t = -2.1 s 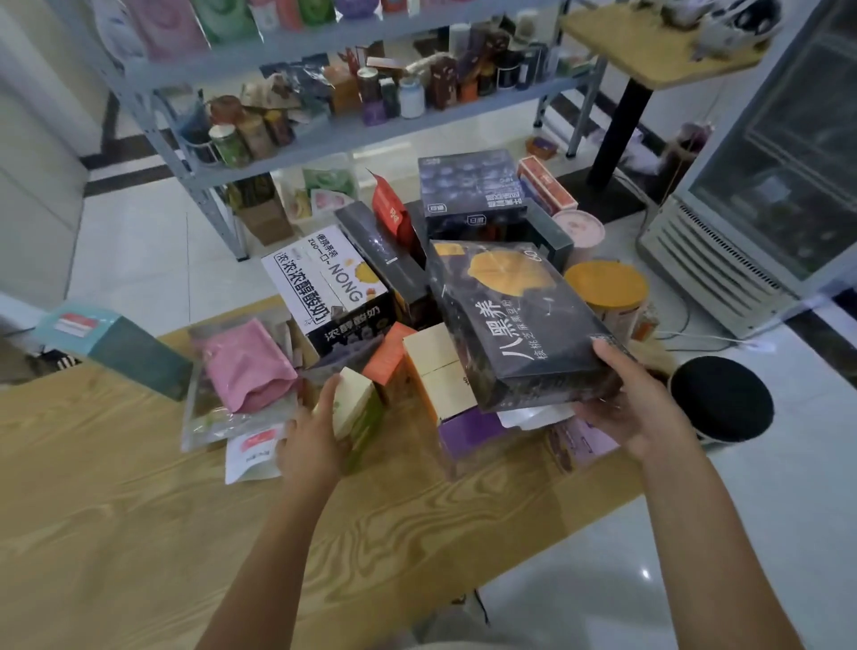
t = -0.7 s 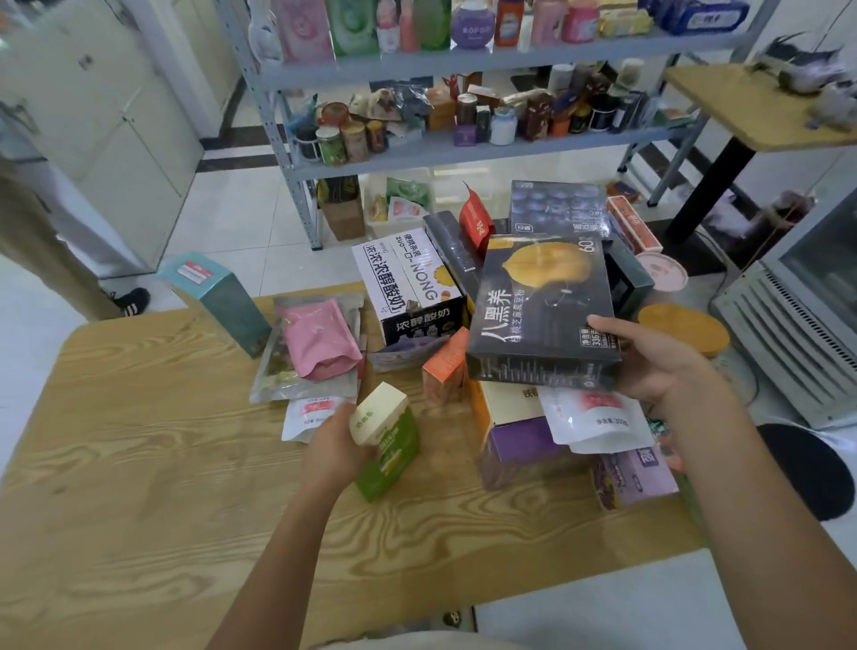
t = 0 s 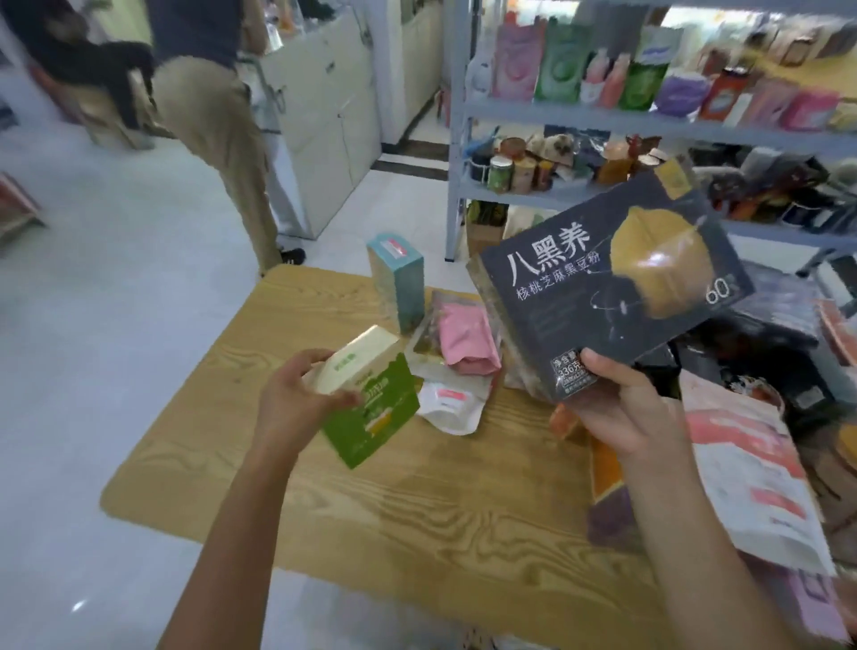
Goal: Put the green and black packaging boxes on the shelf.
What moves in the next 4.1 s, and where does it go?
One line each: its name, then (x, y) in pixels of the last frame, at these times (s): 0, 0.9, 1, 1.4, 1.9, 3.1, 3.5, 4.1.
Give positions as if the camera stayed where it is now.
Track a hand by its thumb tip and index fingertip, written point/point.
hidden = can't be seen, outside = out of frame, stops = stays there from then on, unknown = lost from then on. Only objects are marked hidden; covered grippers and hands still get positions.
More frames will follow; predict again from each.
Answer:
green and cream box: (366, 398) outside outside hidden hidden hidden hidden hidden
black box with walnut picture: (609, 279) outside outside outside hidden hidden hidden hidden
left hand: (365, 400)/(342, 359) outside unknown
right hand: (583, 356)/(555, 324) outside outside outside unknown

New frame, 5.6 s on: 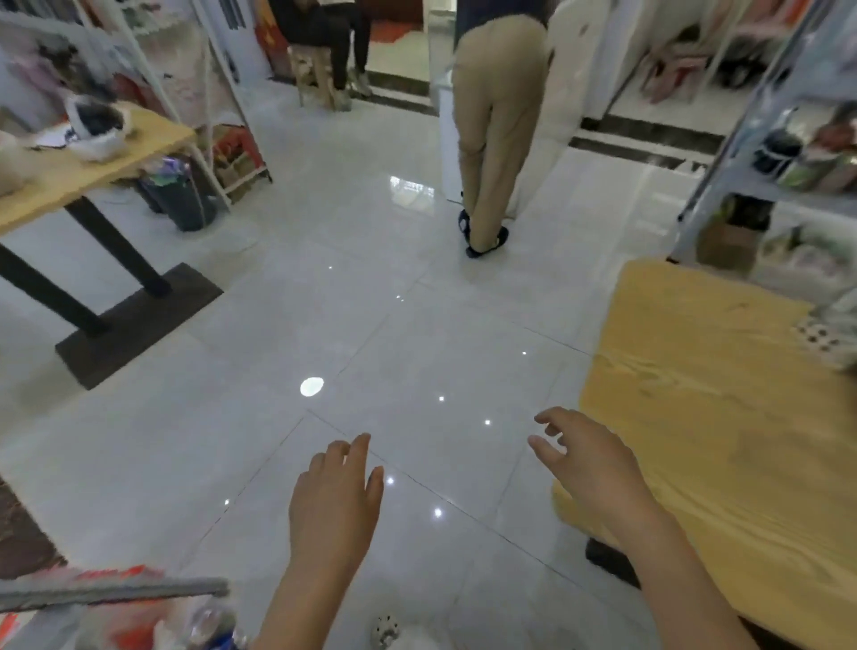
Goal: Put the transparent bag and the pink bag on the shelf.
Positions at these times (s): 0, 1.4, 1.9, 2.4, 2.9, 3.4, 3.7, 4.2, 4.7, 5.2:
plain pink pouch: hidden outside outside outside outside (803, 618) outside hidden hidden hidden
left hand: (379, 484)/(367, 453) (809, 440)/(795, 414) outside outside outside outside unknown
right hand: (529, 430)/(531, 412) outside outside outside outside outside/(758, 561) outside unknown

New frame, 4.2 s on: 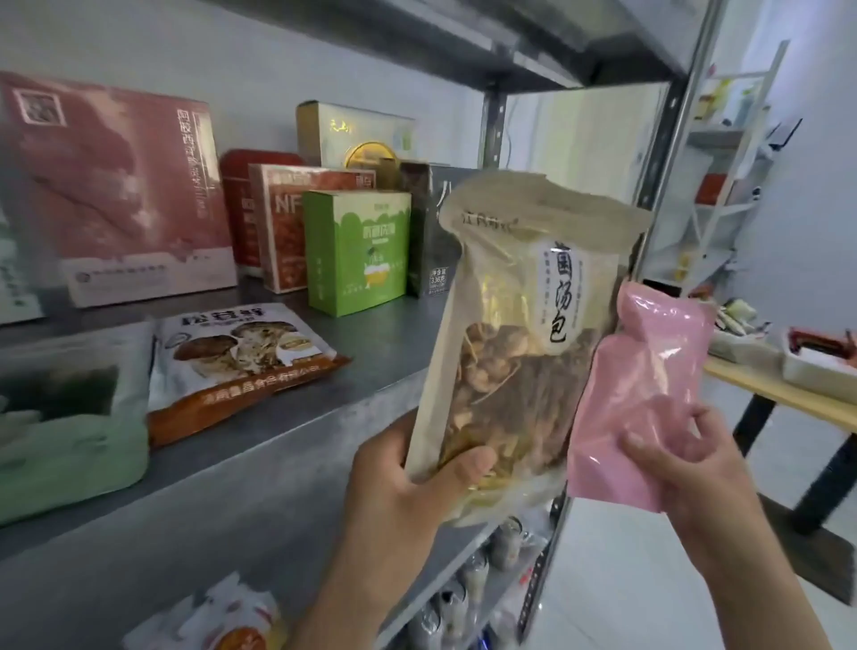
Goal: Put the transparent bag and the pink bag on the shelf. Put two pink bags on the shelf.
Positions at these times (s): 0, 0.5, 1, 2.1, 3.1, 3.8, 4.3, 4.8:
transparent bag of dried mushrooms: (522, 348) (507, 170) (155, 294) (183, 337) (72, 345) hidden hidden hidden
plain pink pouch: (640, 395) (584, 229) (453, 222) (407, 243) (408, 237) hidden hidden hidden
left hand: (499, 453)/(490, 468) (487, 266)/(449, 218) (103, 324)/(72, 306) (266, 357)/(218, 314) (254, 318)/(227, 275) outside unknown
right hand: (632, 465)/(646, 407) (571, 278)/(592, 247) (437, 277)/(443, 239) (398, 340)/(388, 271) (483, 321)/(498, 285) outside unknown

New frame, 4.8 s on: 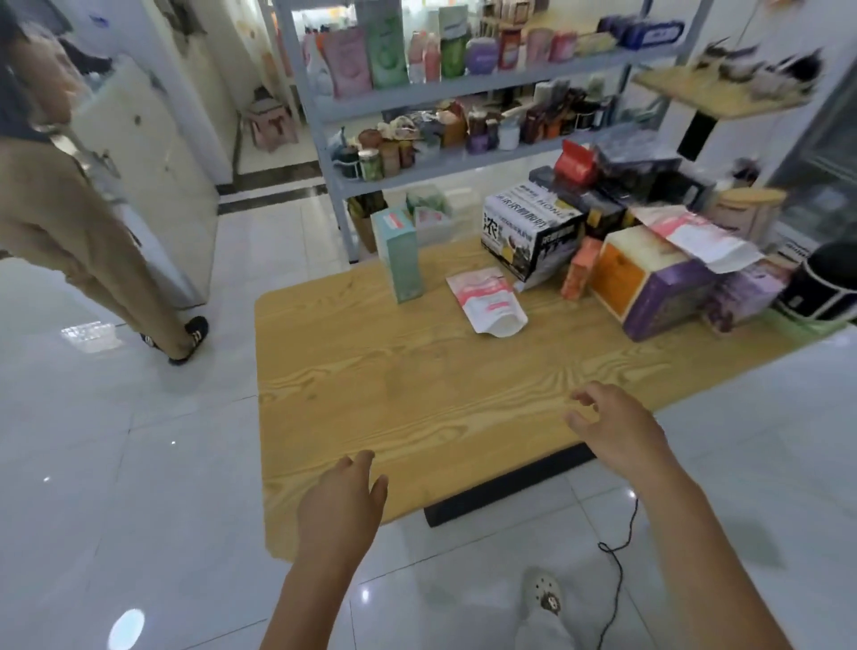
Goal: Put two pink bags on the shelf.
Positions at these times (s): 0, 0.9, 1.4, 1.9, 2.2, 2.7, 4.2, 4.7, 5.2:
pink and white Seaways pouch: (487, 300) (487, 300) (487, 293) (509, 301) (570, 288) (583, 238) hidden hidden hidden
pink and white Seaways pouch: (696, 237) (696, 237) (681, 229) (688, 240) (688, 240) (663, 221) hidden hidden hidden
left hand: (386, 461)/(376, 437) (524, 334)/(511, 329) (507, 302)/(476, 306) (519, 310)/(514, 308) (600, 297)/(556, 297) (628, 252)/(561, 262) unknown
right hand: (562, 408)/(566, 394) (684, 312)/(684, 301) (687, 228)/(711, 227) (679, 246)/(719, 237) (674, 248)/(713, 221) (658, 220)/(649, 199) unknown

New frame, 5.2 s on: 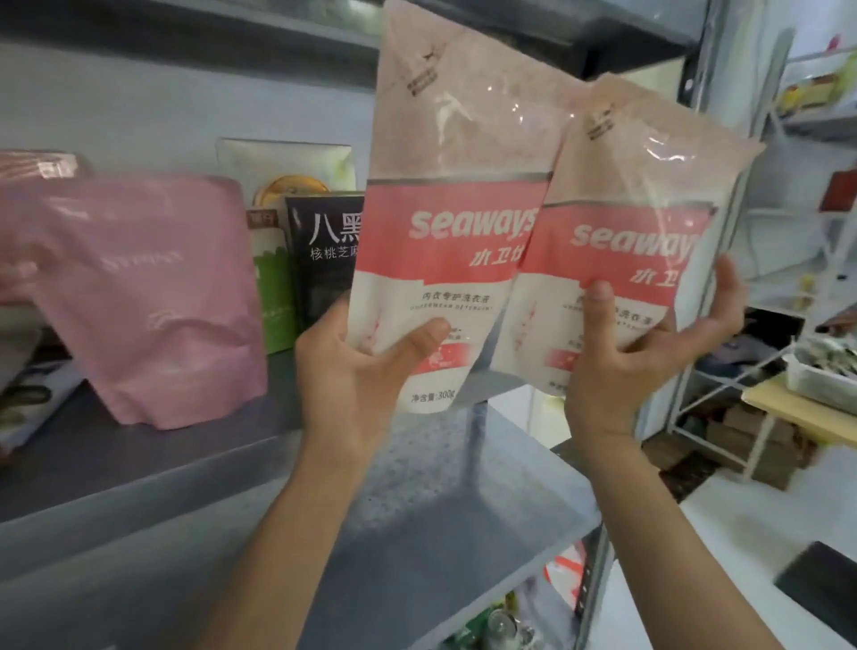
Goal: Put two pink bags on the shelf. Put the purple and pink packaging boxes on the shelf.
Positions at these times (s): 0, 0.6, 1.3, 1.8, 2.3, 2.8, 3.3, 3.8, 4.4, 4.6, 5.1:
pink and white Seaways pouch: (455, 221) (410, 246) (384, 247) (385, 247) (389, 246) (394, 260) stops
pink and white Seaways pouch: (623, 241) (525, 238) (509, 235) (505, 234) (502, 236) (499, 248) stops
left hand: (449, 331)/(417, 295) (434, 334)/(401, 288) (416, 351)/(371, 295) (420, 347)/(375, 294) (397, 330)/(319, 289) (561, 486)/(541, 468) outside unknown
right hand: (599, 282)/(705, 271) (515, 257)/(566, 222) (518, 319)/(487, 282) (512, 319)/(483, 282) (524, 292)/(509, 266) (631, 472)/(629, 455) outside unknown

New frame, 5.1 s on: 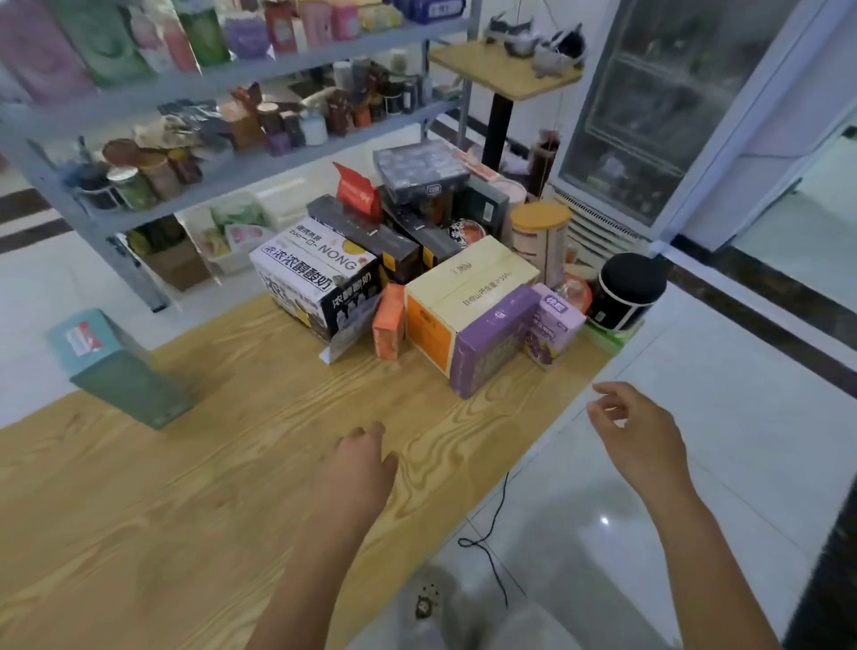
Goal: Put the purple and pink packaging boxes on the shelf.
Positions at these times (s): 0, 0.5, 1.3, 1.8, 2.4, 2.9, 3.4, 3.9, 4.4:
purple box with green lettering: (495, 340) (495, 340) (481, 367) (382, 501) hidden hidden hidden hidden hidden
small lilac-pink box: (552, 324) (552, 324) (551, 323) (491, 381) outside hidden hidden hidden hidden
left hand: (396, 441)/(384, 417) (488, 344)/(463, 318) (473, 372)/(459, 352) (373, 487)/(340, 491) unknown
right hand: (591, 406)/(590, 391) (571, 320)/(574, 306) (551, 321)/(555, 306) (483, 377)/(466, 343) outside unknown

